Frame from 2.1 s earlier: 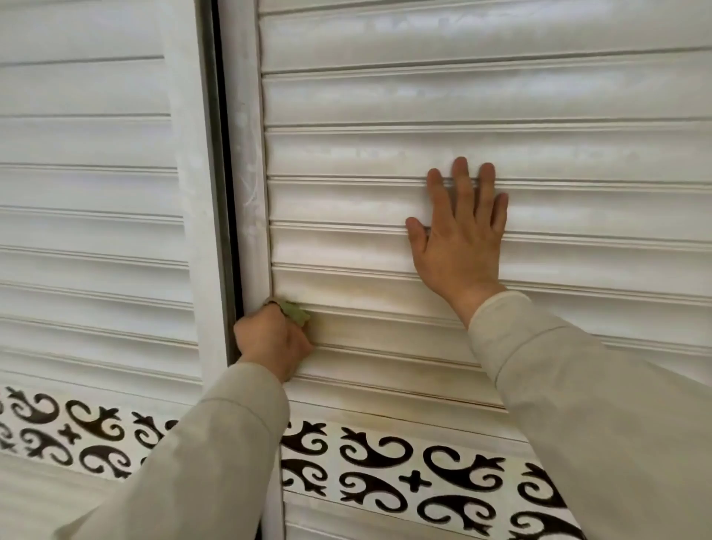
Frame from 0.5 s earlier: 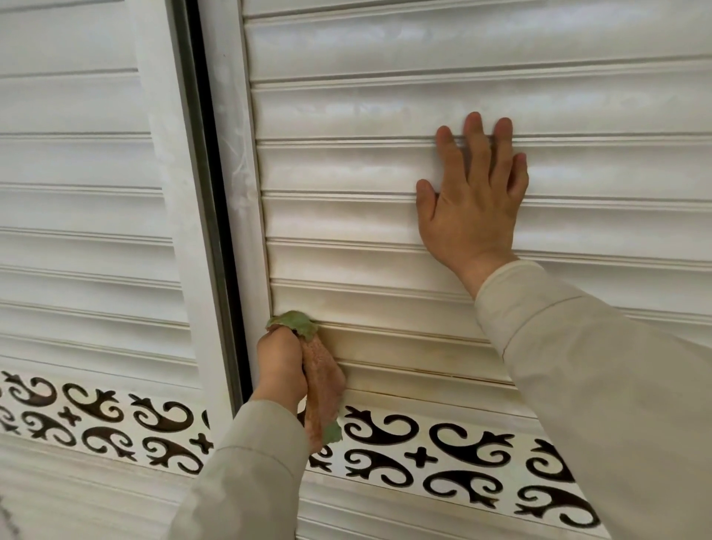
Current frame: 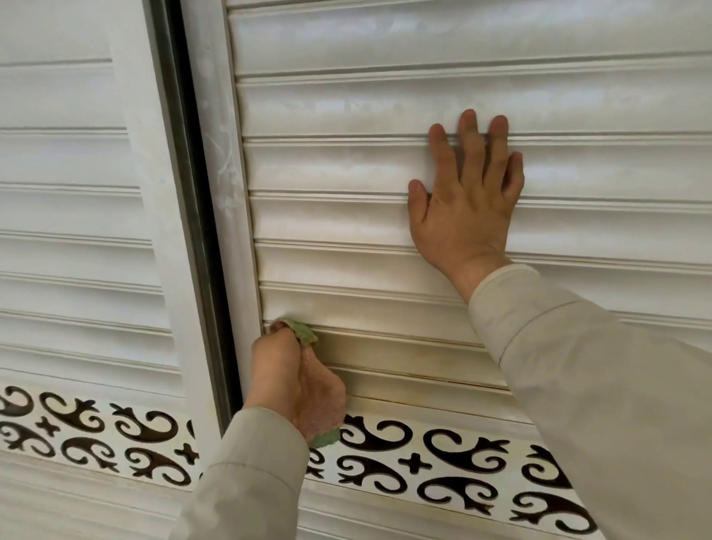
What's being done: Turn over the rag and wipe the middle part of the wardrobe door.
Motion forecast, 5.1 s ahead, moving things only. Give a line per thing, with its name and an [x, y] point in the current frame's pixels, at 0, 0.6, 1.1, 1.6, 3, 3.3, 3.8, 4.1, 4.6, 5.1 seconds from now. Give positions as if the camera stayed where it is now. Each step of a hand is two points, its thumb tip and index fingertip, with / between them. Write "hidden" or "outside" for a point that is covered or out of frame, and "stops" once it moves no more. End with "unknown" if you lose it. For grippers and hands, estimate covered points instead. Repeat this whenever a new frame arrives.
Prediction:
green and pink rag: [317, 384] [336, 393] [343, 391] [361, 405] [514, 431] [490, 421] [461, 431] [513, 420] outside [682, 445]
white slatted sliding wardrobe door: [489, 256] [489, 256] [489, 256] [555, 279] outside [691, 310] outside [620, 310] [669, 321] [648, 342]
left hand: [286, 325]/[296, 335] [321, 332]/[335, 330] [328, 346]/[337, 334] [345, 352]/[363, 342] [466, 364]/[477, 360] [478, 385]/[488, 367] [439, 376]/[448, 358] [482, 374]/[492, 364] [695, 243]/outside [671, 389]/[694, 402]
right hand: [419, 181]/[444, 127] [420, 184]/[441, 127] [414, 191]/[440, 128] [493, 228]/[533, 164] [548, 261]/[560, 194] [543, 261]/[562, 191] [677, 242]/outside [698, 255]/[672, 254] [676, 259]/[635, 266] [696, 255]/[645, 264]

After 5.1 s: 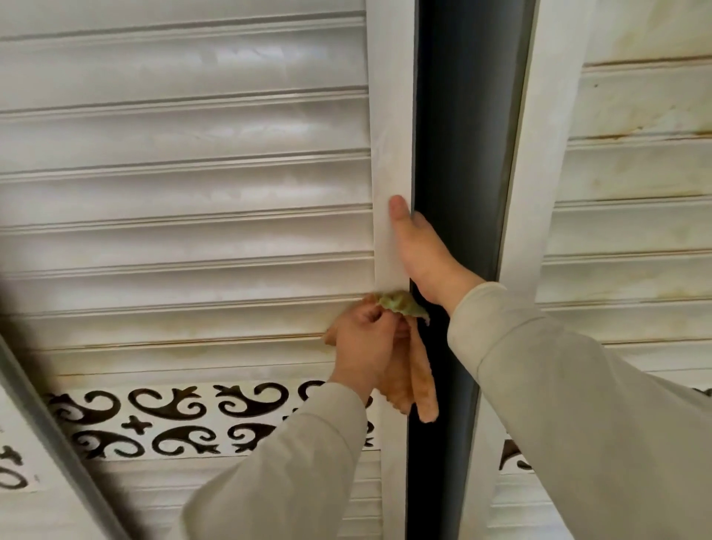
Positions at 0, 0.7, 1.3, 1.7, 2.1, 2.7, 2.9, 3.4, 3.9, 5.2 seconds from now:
green and pink rag: [404, 351] [374, 347] [392, 373] [307, 370] [393, 365] [409, 403] [394, 405] [387, 389] [256, 353] [302, 334]
white slatted sliding wardrobe door: [184, 262] [178, 267] [186, 268] [182, 268] [179, 268] [211, 268] [209, 269] [191, 269] [197, 268] [180, 266]
left hand: [400, 309]/[412, 315] [355, 301]/[363, 300] [395, 305]/[393, 302] [266, 321]/[273, 312] [360, 318]/[373, 316] [384, 353]/[395, 346] [365, 356]/[373, 346] [366, 351]/[373, 351] [252, 354]/[257, 344] [310, 316]/[322, 315]
right hand: [394, 195]/[391, 209] [388, 199]/[386, 209] [398, 201]/[393, 213] [403, 200]/[395, 212] [405, 199]/[399, 211] [419, 202]/[411, 211] [419, 201]/[409, 213] [418, 201]/[410, 212] [435, 213]/[450, 229] [318, 235]/[342, 188]

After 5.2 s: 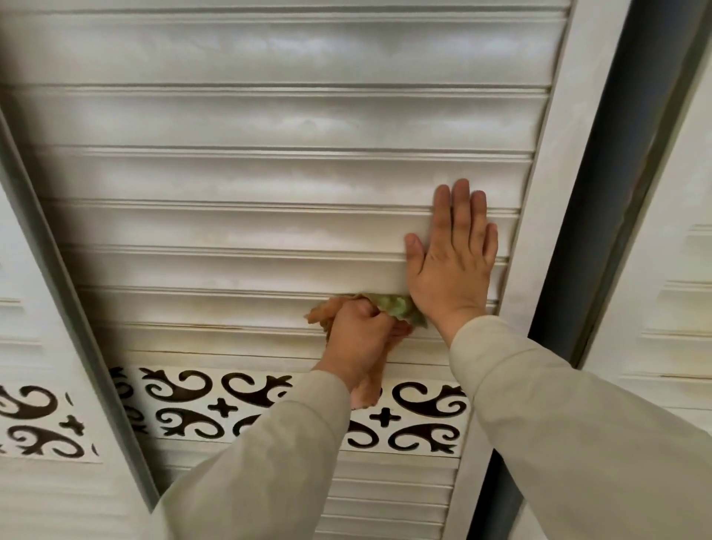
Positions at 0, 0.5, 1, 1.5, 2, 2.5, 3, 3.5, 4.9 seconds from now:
green and pink rag: [384, 334] [225, 323] [296, 344] [306, 348] [210, 370] [323, 394] [322, 337] [240, 371] [275, 390]
white slatted sliding wardrobe door: [278, 254] [314, 253] [373, 246] [367, 247] [369, 255] [369, 255] [369, 255] [369, 255] [336, 261]
left hand: [394, 317]/[407, 317] [206, 309]/[211, 289] [283, 307]/[297, 310] [288, 312]/[302, 312] [183, 340]/[197, 336] [280, 340]/[291, 334] [313, 311]/[323, 313] [185, 338]/[186, 329] [234, 373]/[239, 356]
right hand: [414, 234]/[449, 186] [464, 234]/[505, 189] [356, 226]/[374, 177] [355, 225]/[375, 176] [356, 223]/[378, 175] [355, 221]/[377, 175] [355, 221]/[376, 175] [352, 221]/[374, 176] [317, 221]/[336, 178]

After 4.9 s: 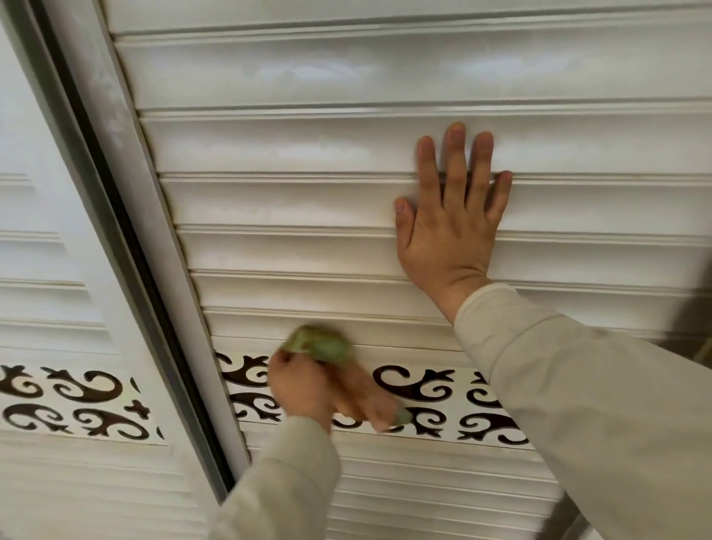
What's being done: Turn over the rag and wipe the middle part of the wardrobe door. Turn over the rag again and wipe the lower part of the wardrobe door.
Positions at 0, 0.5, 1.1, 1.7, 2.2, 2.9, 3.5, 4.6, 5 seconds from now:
green and pink rag: [347, 379] [418, 361] [393, 359] [548, 373] [477, 365] [457, 385] [553, 347] hidden hidden
white slatted sliding wardrobe door: [439, 239] [422, 239] [435, 232] [476, 243] [427, 238] [424, 244] [472, 242] outside outside
left hand: [304, 360]/[307, 342] [415, 340]/[429, 341] [390, 337]/[402, 346] [536, 350]/[558, 356] [455, 347]/[480, 360] [425, 355]/[437, 365] [513, 273]/[564, 294] unknown
right hand: [407, 192]/[434, 139] [381, 195]/[407, 139] [509, 250]/[540, 189] [571, 254]/[603, 191] [534, 258]/[559, 191] [580, 263]/[584, 196] [666, 252]/[673, 205] unknown

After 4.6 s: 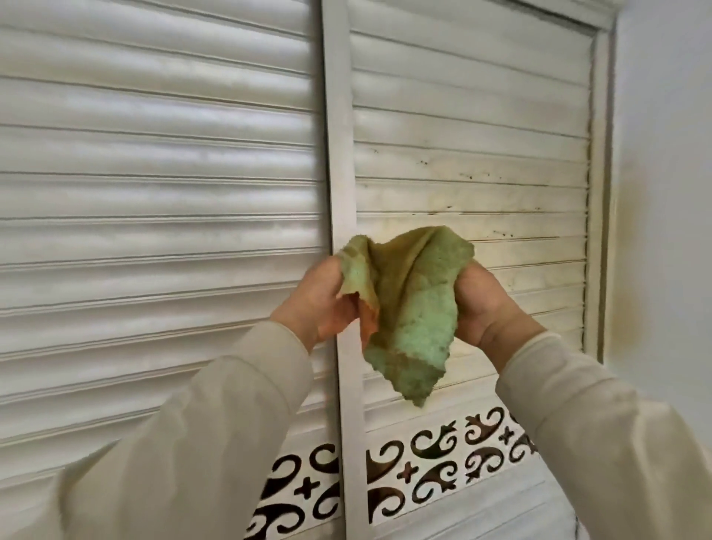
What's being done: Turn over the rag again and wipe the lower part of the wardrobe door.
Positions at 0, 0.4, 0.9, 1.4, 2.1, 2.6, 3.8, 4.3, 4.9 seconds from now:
green and pink rag: [406, 306] [487, 234] [399, 205] [373, 202] [394, 208] [406, 185] [446, 191] [478, 211] [460, 212]
left hand: [366, 255]/[382, 264] [366, 172]/[350, 158] [346, 161]/[328, 156] [338, 163]/[324, 163] [339, 163]/[328, 166] [337, 164]/[325, 167] [339, 165]/[324, 170] [438, 172]/[427, 155] [440, 175]/[428, 154]
right hand: [414, 253]/[401, 259] [492, 192]/[491, 198] [401, 167]/[396, 159] [364, 176]/[363, 149] [398, 172]/[407, 160] [382, 184]/[385, 174] [439, 161]/[451, 140] [476, 183]/[486, 166] [467, 175]/[465, 159]

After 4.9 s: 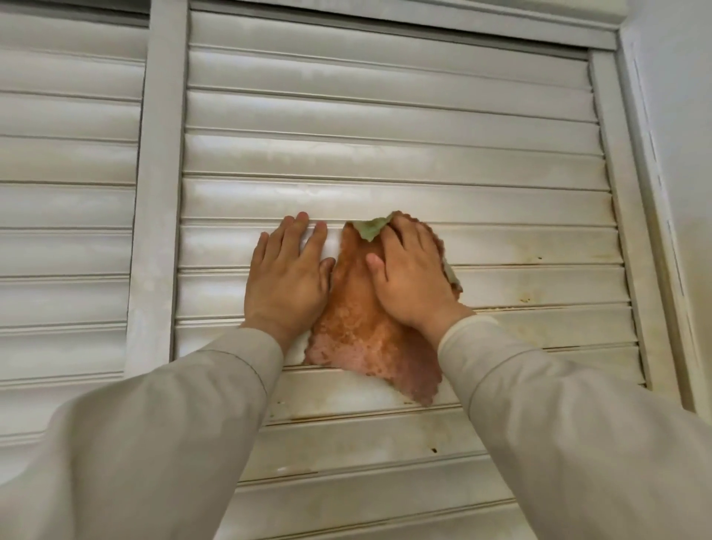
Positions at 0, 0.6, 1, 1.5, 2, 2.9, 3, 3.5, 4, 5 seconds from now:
green and pink rag: [373, 312] [507, 301] [576, 297] [507, 291] [479, 288] [595, 276] [592, 273] [606, 229] [620, 364] [618, 340]
left hand: [326, 257]/[316, 227] [441, 245]/[429, 223] [469, 219]/[452, 191] [467, 220]/[452, 192] [452, 205]/[439, 189] [509, 225]/[494, 214] [507, 225]/[495, 214] [508, 226]/[494, 212] [525, 228]/[497, 202] [535, 242]/[506, 204]
right hand: [370, 255]/[381, 231] [507, 249]/[516, 228] [584, 258]/[593, 219] [506, 243]/[529, 211] [470, 242]/[496, 208] [586, 232]/[589, 217] [577, 240]/[588, 211] [607, 212]/[618, 195] [613, 323]/[621, 315] [606, 298]/[619, 290]

